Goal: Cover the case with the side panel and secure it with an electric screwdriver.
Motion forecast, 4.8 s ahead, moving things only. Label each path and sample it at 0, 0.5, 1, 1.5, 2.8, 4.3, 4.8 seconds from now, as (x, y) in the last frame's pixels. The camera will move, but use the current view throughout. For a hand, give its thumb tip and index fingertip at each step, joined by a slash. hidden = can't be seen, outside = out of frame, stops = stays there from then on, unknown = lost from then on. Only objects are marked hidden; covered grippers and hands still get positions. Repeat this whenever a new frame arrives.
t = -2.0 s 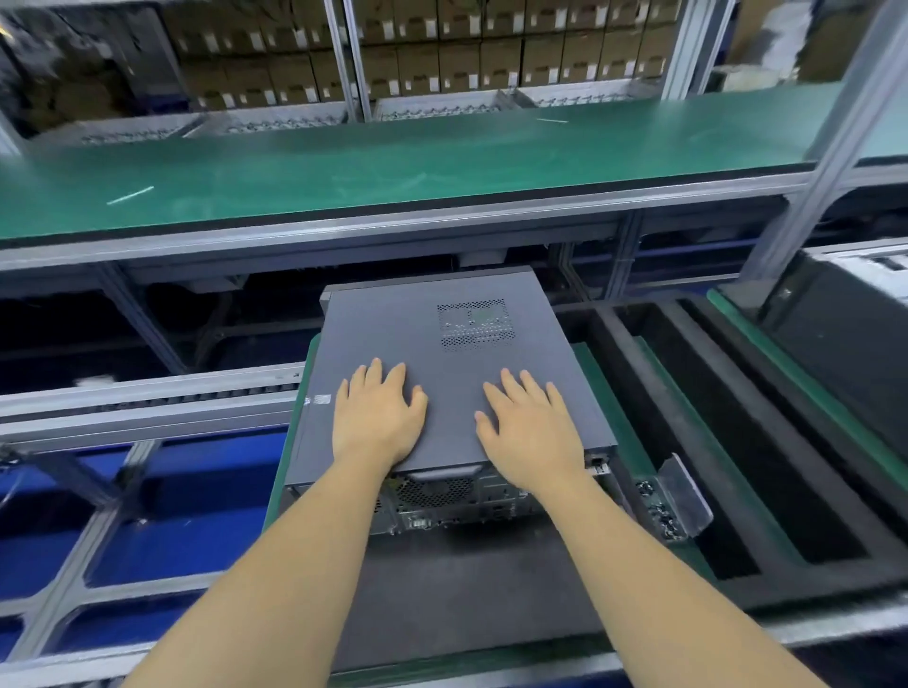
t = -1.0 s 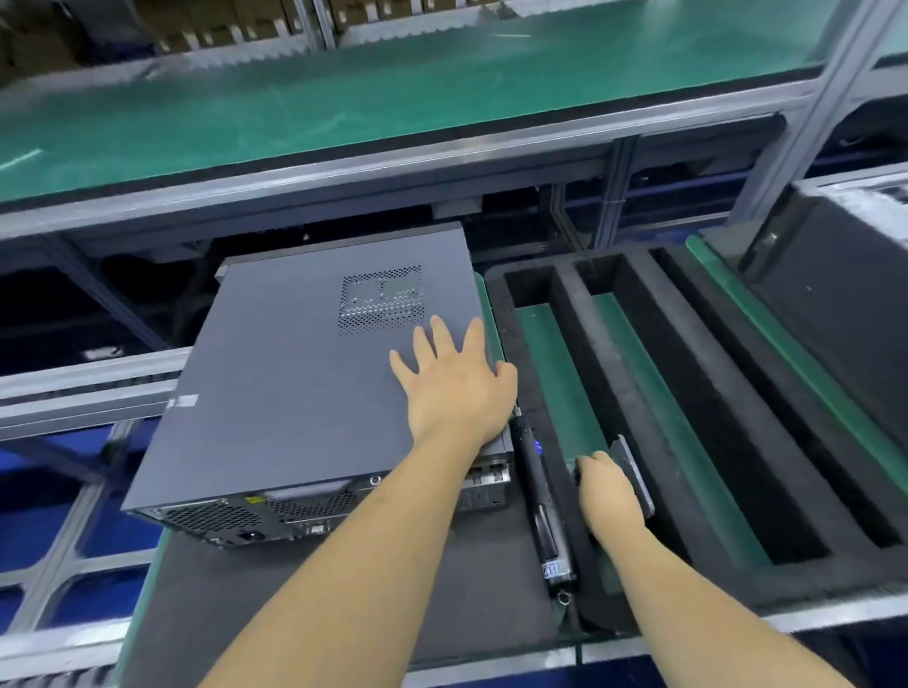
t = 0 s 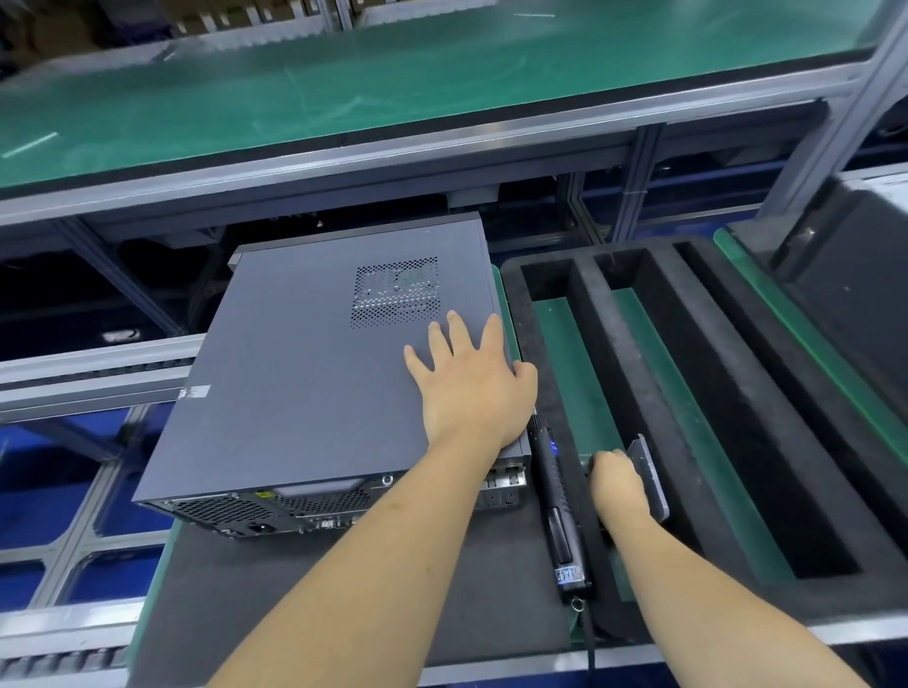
left hand: (514, 362)/(490, 316) (515, 360)/(491, 316) (514, 361)/(492, 318) (528, 366)/(532, 336) (526, 363)/(528, 352) (595, 527)/(617, 524) (585, 521)/(600, 516)
right hand: (615, 485)/(598, 482) (612, 491)/(595, 495) (607, 484)/(600, 481) (611, 479)/(601, 472) (593, 478)/(587, 473) (629, 511)/(616, 513) (631, 527)/(621, 528)

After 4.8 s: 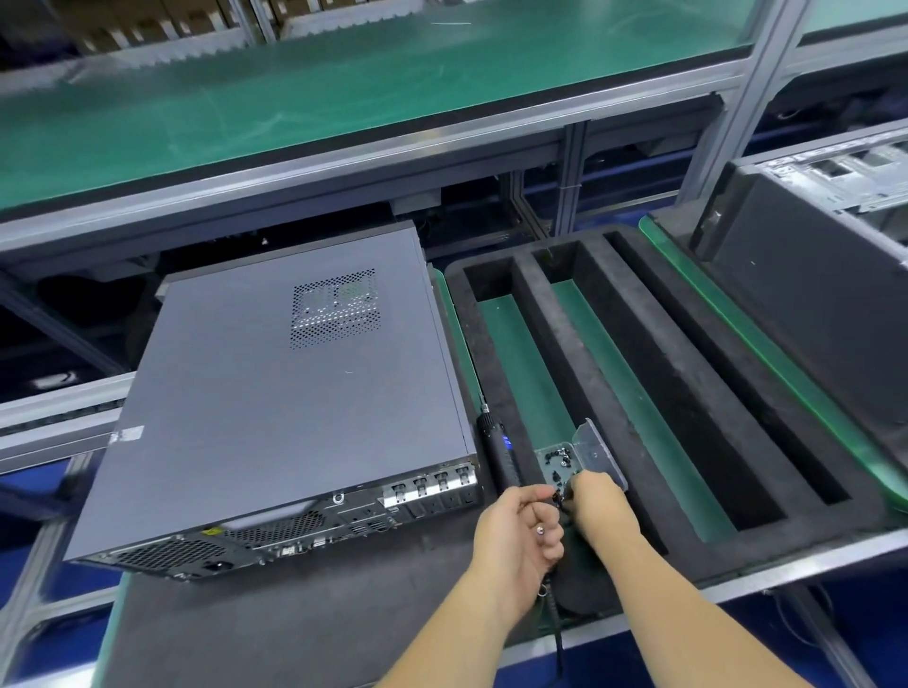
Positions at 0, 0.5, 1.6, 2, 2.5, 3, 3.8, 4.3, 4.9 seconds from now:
left hand: (539, 509)/(553, 502) (522, 429)/(544, 445) (540, 495)/(539, 515) (548, 506)/(542, 520) (544, 531)/(541, 543) (493, 521)/(495, 535) (492, 523)/(501, 535) (544, 475)/(564, 493) (515, 485)/(534, 495)
right hand: (588, 508)/(580, 510) (579, 492)/(569, 491) (584, 484)/(577, 489) (585, 480)/(572, 471) (583, 477)/(561, 460) (574, 475)/(564, 470) (567, 463)/(560, 468) (581, 428)/(575, 442) (585, 464)/(571, 460)

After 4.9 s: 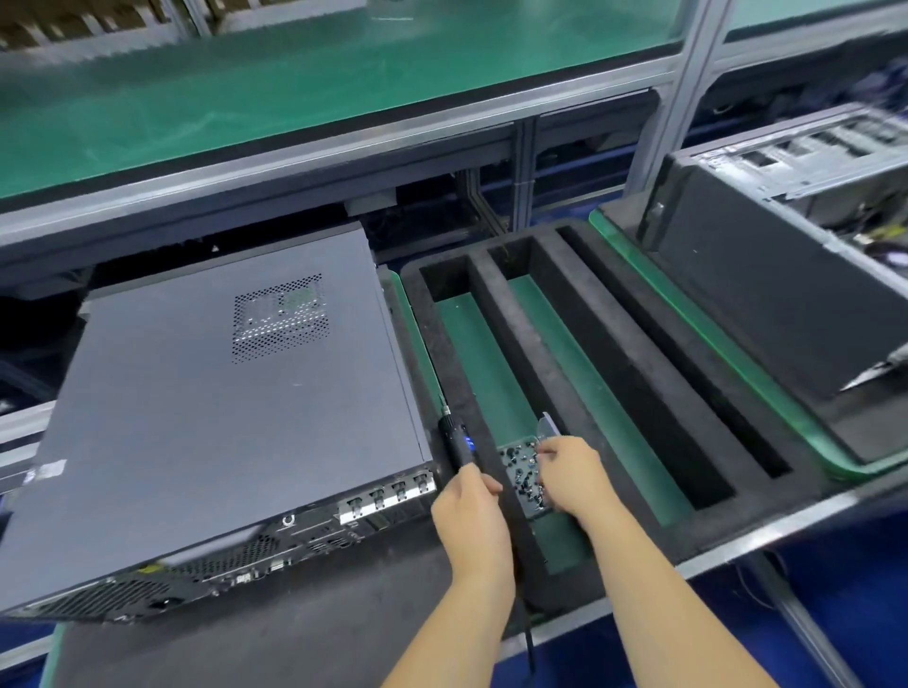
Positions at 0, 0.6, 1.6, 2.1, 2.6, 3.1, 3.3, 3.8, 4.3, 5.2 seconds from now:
black electric screwdriver: (461, 448) (461, 448) (461, 448) (461, 448) (404, 562) (423, 583) outside hidden outside hidden
small silver screw: hidden hidden hidden hidden (274, 567) (261, 552) (252, 545) (228, 525) (223, 539) (201, 523)
left hand: (477, 487)/(496, 496) (440, 516)/(452, 543) (438, 520)/(450, 537) (331, 581)/(333, 546) (216, 613)/(240, 608) (219, 619)/(227, 597) (210, 619)/(219, 594) (169, 590)/(178, 585) (167, 583)/(176, 570) (163, 569)/(184, 560)
right hand: (548, 458)/(534, 455) (545, 488)/(535, 482) (514, 444)/(513, 436) (388, 560)/(374, 559) (474, 509)/(501, 491) (478, 518)/(502, 526) (441, 578)/(462, 552) outside outside outside

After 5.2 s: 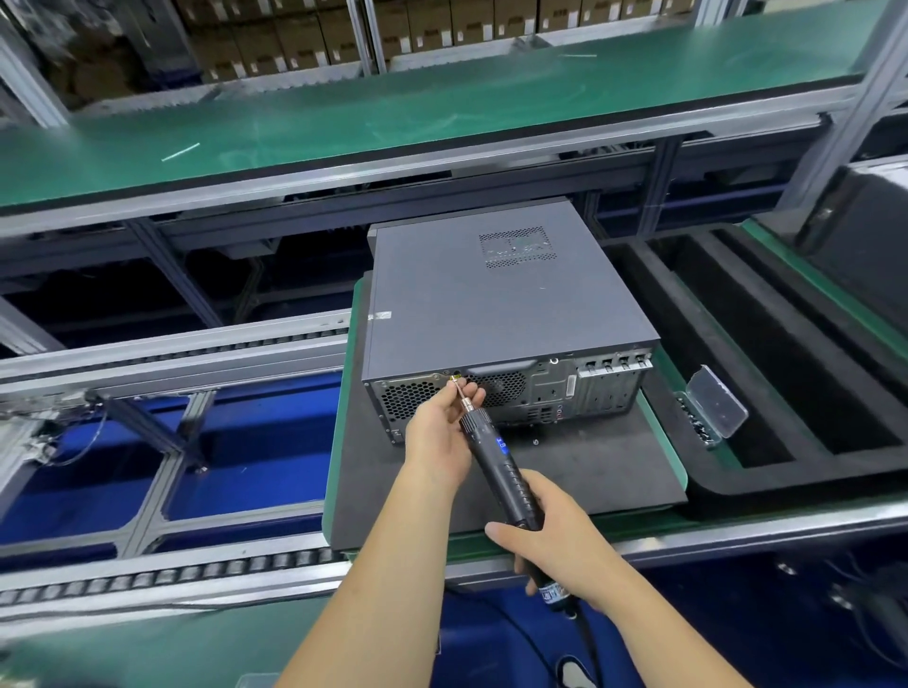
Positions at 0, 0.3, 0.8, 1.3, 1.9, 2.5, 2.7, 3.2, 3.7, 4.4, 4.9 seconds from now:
black electric screwdriver: (511, 489) (502, 491) (496, 489) (496, 487) (472, 491) (462, 493) (465, 489) (563, 510) (612, 502) (583, 511) (582, 509)
small silver screw: (539, 440) (539, 440) (539, 440) (539, 440) (539, 440) (539, 440) (539, 440) hidden hidden (502, 427) (506, 431)
left hand: (458, 387)/(471, 384) (453, 388)/(465, 386) (451, 384)/(464, 384) (454, 384)/(465, 384) (438, 394)/(414, 322) (428, 388)/(414, 326) (429, 387)/(414, 325) (485, 438)/(486, 417) (532, 439)/(531, 441) (500, 431)/(504, 430) (505, 433)/(510, 433)
right hand: (484, 531)/(494, 477) (472, 530)/(485, 477) (465, 525)/(479, 474) (462, 522)/(477, 473) (432, 502)/(447, 495) (420, 494)/(439, 499) (421, 492)/(440, 497) (536, 517)/(546, 518) (597, 514)/(609, 508) (577, 540)/(575, 508) (576, 544)/(575, 512)

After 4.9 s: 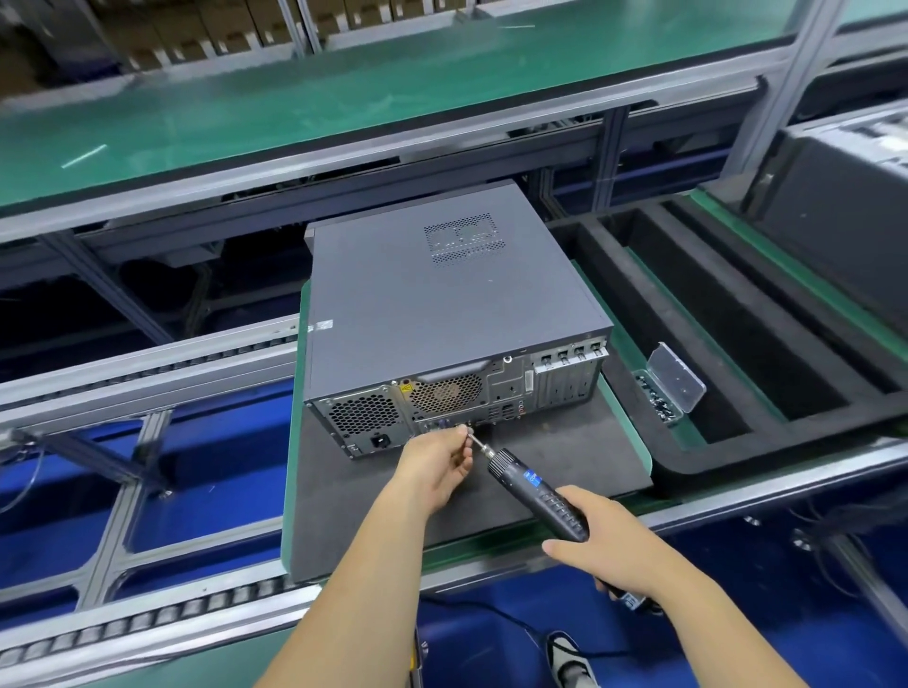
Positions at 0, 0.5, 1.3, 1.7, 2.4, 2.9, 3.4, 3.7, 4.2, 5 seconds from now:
black electric screwdriver: (549, 506) (564, 494) (677, 454) (681, 457) (665, 468) (665, 454) (669, 479) (648, 445) (363, 529) outside
small silver screw: (468, 431) (484, 415) (575, 338) (577, 338) (586, 338) (579, 334) (575, 334) hidden hidden hidden
left hand: (467, 434)/(471, 435) (483, 408)/(484, 416) (587, 346)/(596, 346) (594, 344)/(603, 348) (528, 313)/(503, 290) (528, 314)/(504, 290) (531, 313)/(506, 289) (499, 377)/(497, 354) (244, 562)/(244, 534) outside
right hand: (543, 547)/(542, 512) (558, 537)/(556, 495) (628, 485)/(636, 453) (631, 478)/(636, 456) (607, 456)/(618, 462) (611, 447)/(619, 454) (630, 452)/(630, 478) (613, 423)/(615, 435) (348, 535)/(368, 526) outside

